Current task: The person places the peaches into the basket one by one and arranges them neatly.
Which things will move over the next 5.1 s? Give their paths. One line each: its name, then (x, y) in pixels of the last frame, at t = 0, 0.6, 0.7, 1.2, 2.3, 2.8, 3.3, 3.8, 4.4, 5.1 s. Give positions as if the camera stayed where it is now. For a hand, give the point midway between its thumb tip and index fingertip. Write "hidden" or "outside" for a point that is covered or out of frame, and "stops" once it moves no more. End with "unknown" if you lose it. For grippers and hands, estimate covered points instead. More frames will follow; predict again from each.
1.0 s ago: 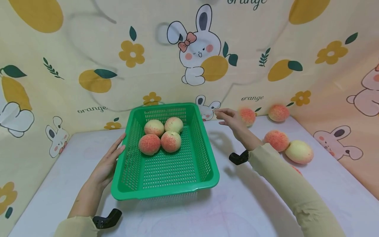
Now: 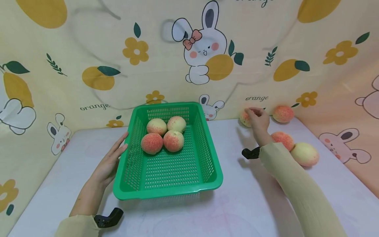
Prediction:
pink and yellow peach: (247, 117) (247, 117) (247, 117) (248, 118) (249, 119) (239, 122) (228, 123) (224, 119) (217, 113) (199, 109)
right hand: (251, 109) (256, 108) (256, 109) (254, 111) (252, 115) (243, 118) (233, 119) (229, 115) (222, 110) (204, 105)

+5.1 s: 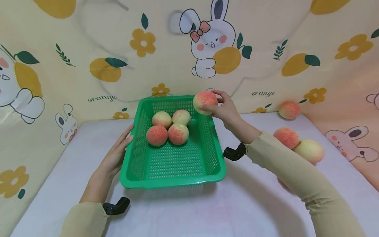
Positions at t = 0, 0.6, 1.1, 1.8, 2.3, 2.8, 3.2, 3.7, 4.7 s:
pink and yellow peach: (205, 103) (186, 105) (176, 112) (163, 133) (158, 142) (158, 150) (155, 152) (156, 159) (156, 168)
right hand: (210, 98) (189, 101) (180, 108) (166, 129) (161, 139) (159, 146) (158, 149) (160, 147) (193, 131)

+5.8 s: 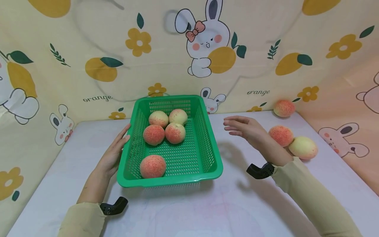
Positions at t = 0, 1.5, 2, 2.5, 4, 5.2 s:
red and yellow peach: (281, 136) (281, 136) (278, 137) (275, 137) (240, 132) (204, 119)
right hand: (229, 121) (278, 120) unknown

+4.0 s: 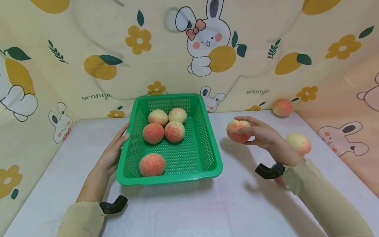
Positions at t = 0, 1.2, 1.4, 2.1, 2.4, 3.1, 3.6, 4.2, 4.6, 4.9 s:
red and yellow peach: (239, 131) (205, 118) (199, 118) (177, 129) (169, 134) (164, 141) (162, 143) (162, 148) stops
right hand: (237, 125) (204, 113) (199, 113) (176, 122) (167, 130) (162, 138) (160, 139) (164, 135) (170, 129) (177, 126)

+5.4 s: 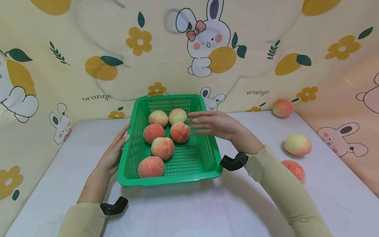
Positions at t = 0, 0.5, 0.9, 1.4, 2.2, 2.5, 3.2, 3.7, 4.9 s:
right hand: (195, 118) (218, 115) (235, 115) (255, 118) (284, 127) (291, 129) (299, 131) (308, 133) (303, 135)

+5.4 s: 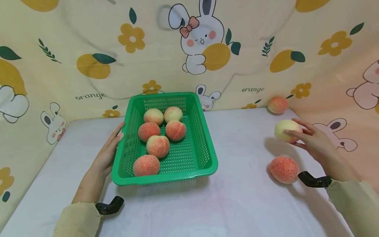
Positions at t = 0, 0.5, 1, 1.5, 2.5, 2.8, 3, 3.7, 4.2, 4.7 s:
pale yellow peach: (288, 131) (267, 126) (248, 122) (233, 122) (205, 114) (195, 116) (191, 118) (182, 134) (177, 139) (179, 147)
right hand: (291, 125) (271, 120) (251, 117) (237, 115) (208, 107) (198, 110) (193, 112) (183, 128) (177, 135) (180, 133)

